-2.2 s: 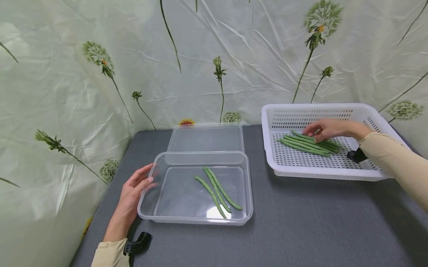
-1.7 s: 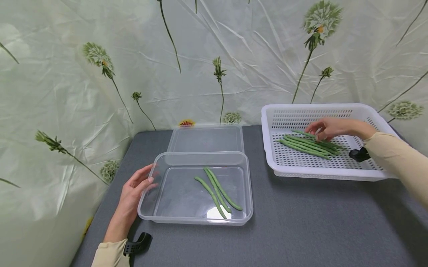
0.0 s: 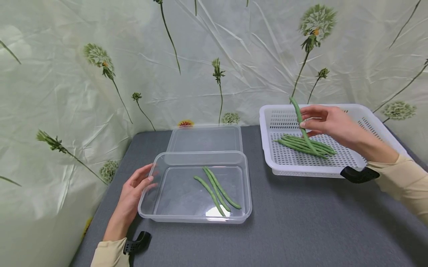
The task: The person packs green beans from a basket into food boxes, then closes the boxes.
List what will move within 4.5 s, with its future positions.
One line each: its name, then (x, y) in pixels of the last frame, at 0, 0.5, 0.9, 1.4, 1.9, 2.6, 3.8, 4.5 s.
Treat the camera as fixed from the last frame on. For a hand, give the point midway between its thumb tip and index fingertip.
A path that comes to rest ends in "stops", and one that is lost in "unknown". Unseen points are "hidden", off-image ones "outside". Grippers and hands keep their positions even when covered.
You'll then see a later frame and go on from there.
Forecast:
green bean: (303, 129) (285, 131) (266, 135) (243, 152) (226, 179) (226, 190) stops
right hand: (298, 120) (281, 123) (263, 128) (240, 145) (219, 170) (220, 170) (270, 145) (298, 134)

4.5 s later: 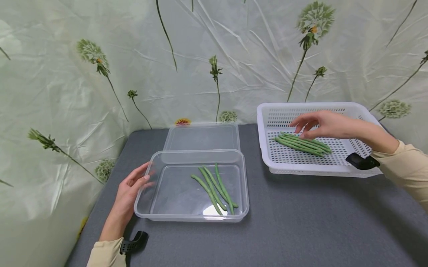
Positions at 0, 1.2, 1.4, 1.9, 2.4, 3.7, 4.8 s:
green bean: hidden (309, 142) (310, 142) (312, 139) (315, 136) (305, 128) (277, 140)
right hand: (296, 133) (301, 139) (301, 139) (305, 136) (309, 133) (301, 120) (275, 136)

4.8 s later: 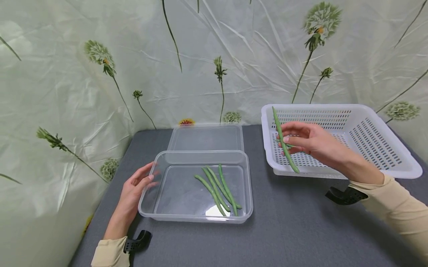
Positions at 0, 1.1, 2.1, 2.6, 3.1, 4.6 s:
green bean: (282, 142) (229, 171) (206, 200) stops
right hand: (280, 137) (221, 165) (200, 183) (212, 180) (246, 156) (301, 131)

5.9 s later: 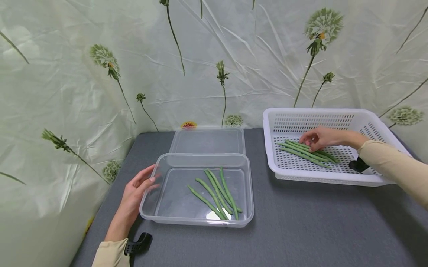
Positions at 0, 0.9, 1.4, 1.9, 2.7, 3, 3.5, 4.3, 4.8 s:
green bean: (317, 149) (319, 140) (312, 136) (311, 134) (287, 141) (274, 144) (251, 155) (221, 182) (213, 194)
right hand: (305, 148) (309, 133) (304, 127) (304, 124) (282, 131) (271, 135) (249, 145) (213, 174) (214, 175)

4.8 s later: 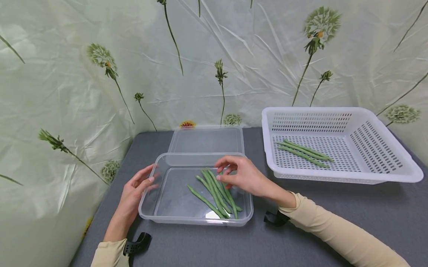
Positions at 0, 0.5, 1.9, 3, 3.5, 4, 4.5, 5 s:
green bean: (308, 149) (308, 149) (308, 149) (308, 149) (308, 149) (307, 150) (310, 137) (312, 136)
right hand: (213, 174) (228, 166) (287, 129) (298, 146) (296, 149) (298, 146) (302, 134) (303, 130)

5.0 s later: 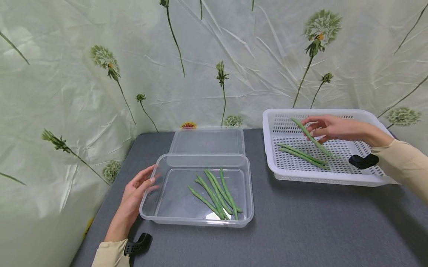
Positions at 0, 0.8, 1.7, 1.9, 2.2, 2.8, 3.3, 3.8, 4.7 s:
green bean: (312, 138) (312, 138) (277, 152) (266, 155) (248, 160) (223, 184) (217, 195) stops
right hand: (304, 131) (304, 127) (272, 141) (262, 145) (245, 152) (215, 176) (213, 181) (226, 173) (278, 150)

